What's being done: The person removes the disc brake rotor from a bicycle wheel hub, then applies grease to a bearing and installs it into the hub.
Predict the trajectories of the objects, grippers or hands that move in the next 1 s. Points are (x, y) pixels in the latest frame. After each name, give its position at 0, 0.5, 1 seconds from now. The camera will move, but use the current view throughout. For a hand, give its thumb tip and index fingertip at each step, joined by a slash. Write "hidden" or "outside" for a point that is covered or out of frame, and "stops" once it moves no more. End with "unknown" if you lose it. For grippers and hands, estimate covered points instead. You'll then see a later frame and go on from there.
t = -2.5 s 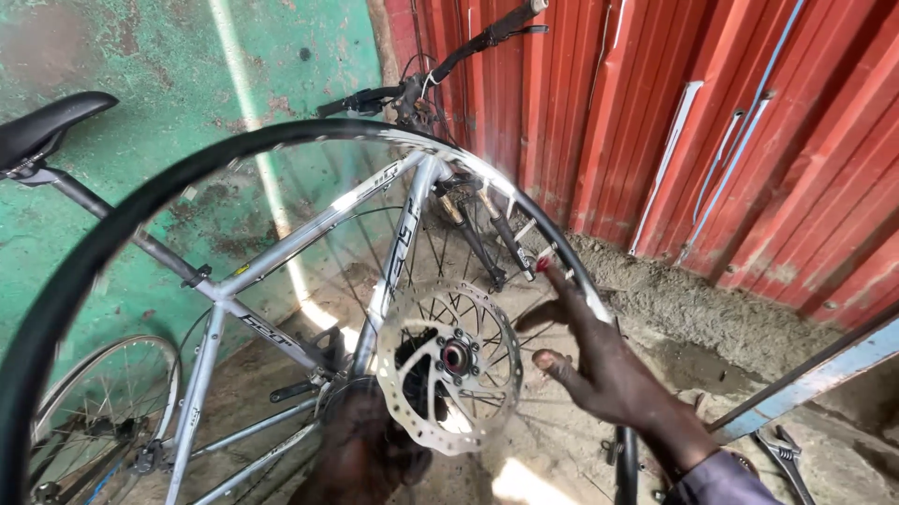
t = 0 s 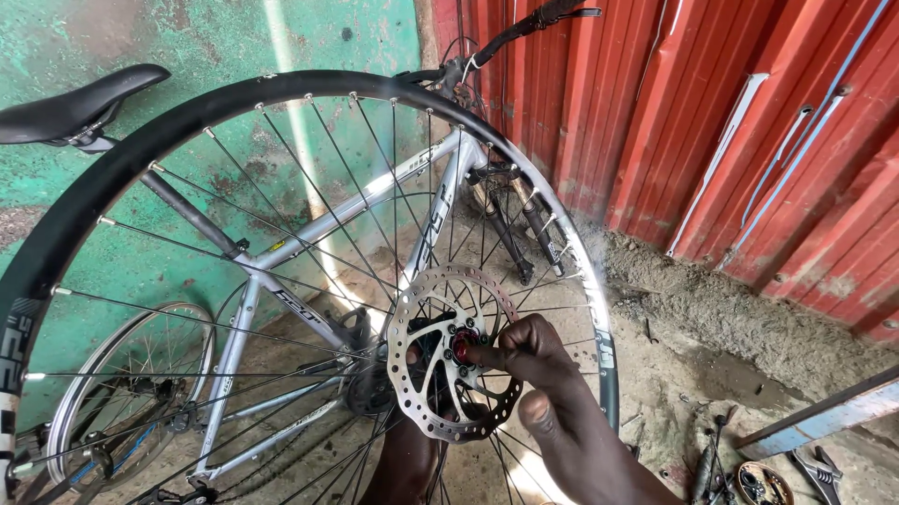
right hand: (536, 396)/(461, 353) (619, 314)/(514, 323) (556, 379)/(553, 335)

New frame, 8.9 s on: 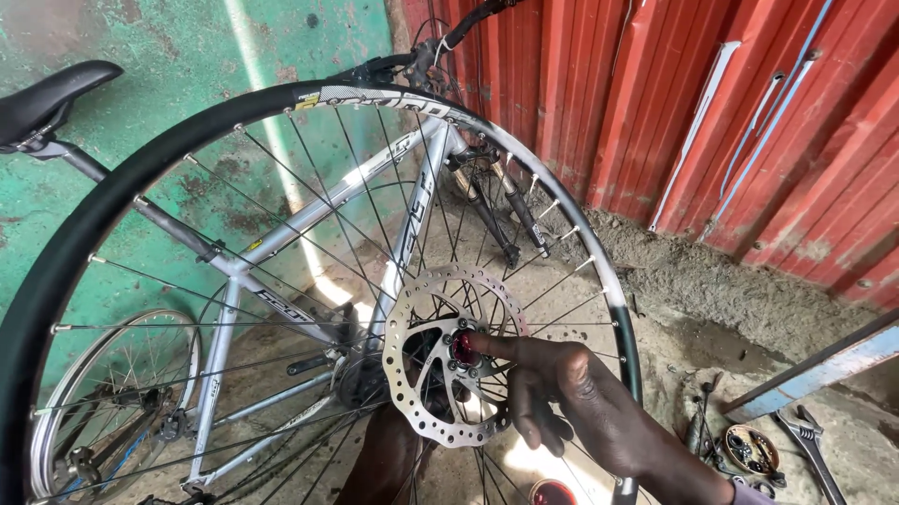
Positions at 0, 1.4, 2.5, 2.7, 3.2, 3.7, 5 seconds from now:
black bicycle wheel with disc rotor: hidden (440, 355) (409, 330) (433, 340) (440, 349) (448, 355) (449, 357)
right hand: (571, 360)/(468, 339) (588, 338)/(475, 368) (592, 352)/(564, 314) (486, 404)/(466, 358) (473, 408)/(450, 360) (462, 429)/(458, 364) (468, 448)/(457, 375)

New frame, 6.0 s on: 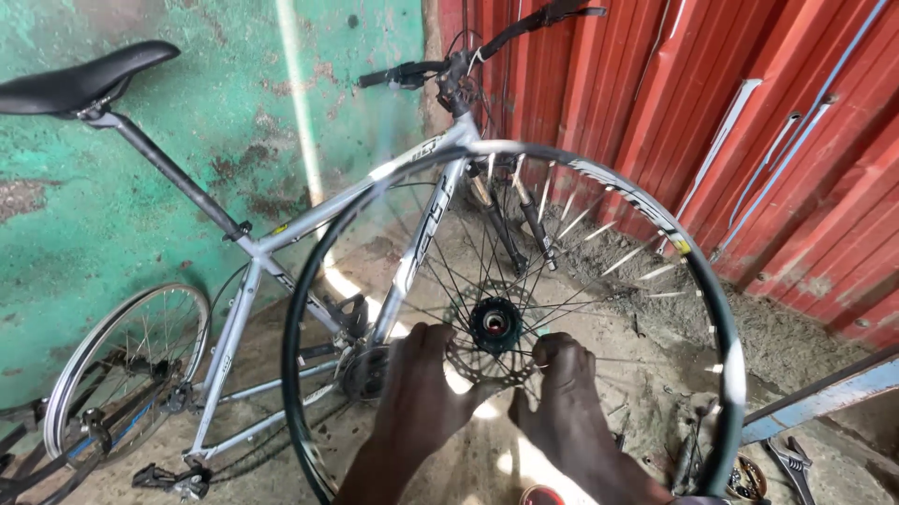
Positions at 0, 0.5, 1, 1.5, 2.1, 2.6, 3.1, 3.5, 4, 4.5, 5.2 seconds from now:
black bicycle wheel with disc rotor: (494, 327) (511, 407) (429, 344) (408, 330) (425, 319) (410, 316) (409, 311) (445, 314) (454, 316) (461, 322) (460, 321)
left hand: (494, 388)/(455, 334) (466, 406)/(454, 364) (415, 366)/(375, 339) (395, 340)/(346, 351) (412, 325)/(359, 340) (391, 333)/(350, 329) (398, 344)/(352, 332) (432, 340)/(384, 338) (444, 344)/(394, 339) stops
right hand: (526, 393)/(537, 353) (559, 417)/(571, 390) (652, 323)/(676, 309) outside/(544, 504) (534, 474)/(528, 457) (551, 479)/(548, 471) (691, 285)/(692, 275) (501, 373)/(489, 327) (483, 377)/(469, 325) (474, 384)/(470, 338) (495, 369)/(481, 333)

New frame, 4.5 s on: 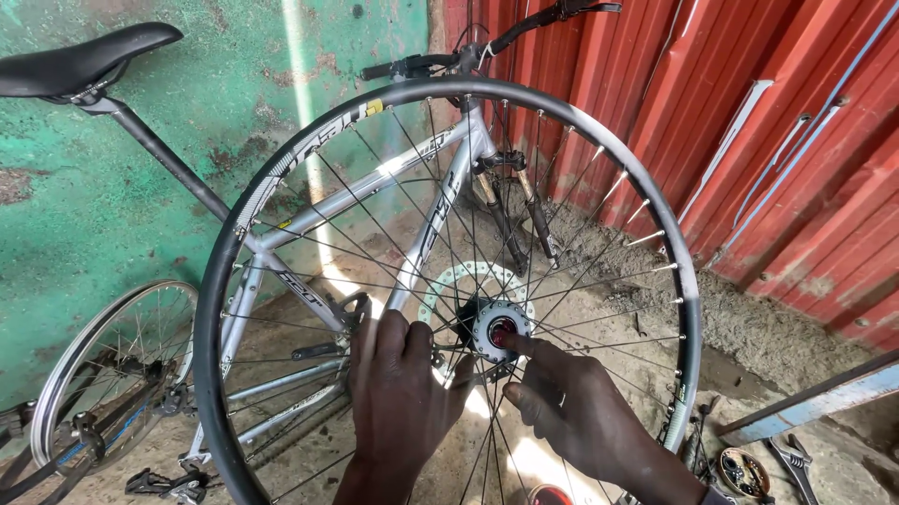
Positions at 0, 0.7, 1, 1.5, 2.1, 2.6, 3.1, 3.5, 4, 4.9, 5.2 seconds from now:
black bicycle wheel with disc rotor: (487, 323) (488, 322) (488, 325) (488, 325) (489, 325) (493, 326) (485, 318) (479, 289) (542, 310) (533, 419) (518, 395)
left hand: (479, 355)/(424, 343) (475, 351)/(423, 342) (476, 353)/(422, 345) (472, 354)/(425, 347) (474, 349)/(423, 350) (474, 353)/(427, 353) (468, 344)/(417, 339) (472, 323)/(424, 330) (475, 331)/(464, 305) (508, 481)/(481, 434) (514, 451)/(479, 412)
right hand: (509, 388)/(498, 340) (531, 372)/(511, 334) (520, 379)/(508, 332) (514, 393)/(492, 339) (511, 390)/(501, 324) (506, 395)/(495, 331) (544, 379)/(529, 318) (477, 409)/(523, 368) (624, 313)/(640, 322) (582, 395)/(604, 365) (565, 369)/(567, 329)

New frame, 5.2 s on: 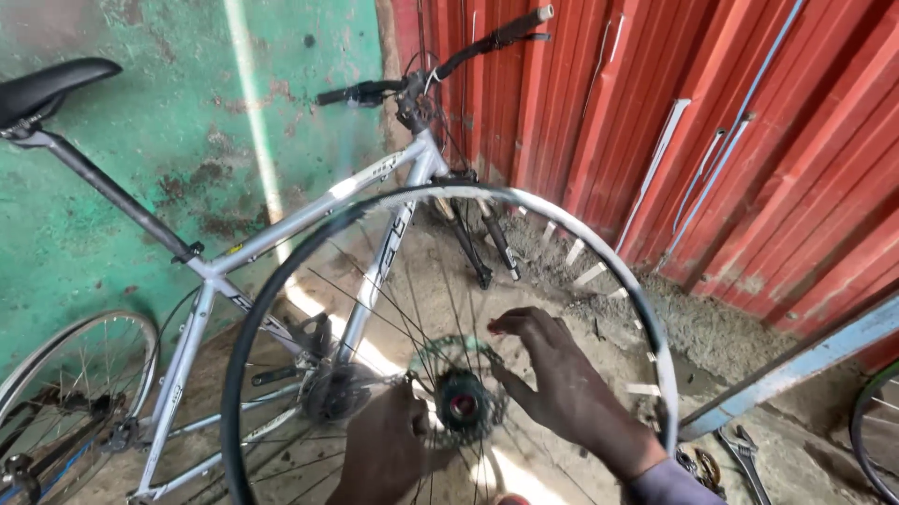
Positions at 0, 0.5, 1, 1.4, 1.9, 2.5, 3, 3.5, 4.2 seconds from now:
black bicycle wheel with disc rotor: (461, 400) (425, 346) stops
left hand: (457, 454)/(423, 419) (450, 397)/(414, 398) (439, 393)/(410, 408) (451, 406)/(412, 416) (447, 398)/(416, 390) (449, 399)/(408, 406) (440, 395)/(409, 403) (459, 400)/(414, 405) (449, 394)/(418, 388)
right hand: (491, 369)/(492, 331) (464, 385)/(438, 361) (447, 390)/(433, 356) (435, 395)/(439, 377) (457, 385)/(449, 367) (448, 383)/(433, 361) (455, 396)/(442, 350) (450, 392)/(451, 380) (449, 396)/(437, 371)

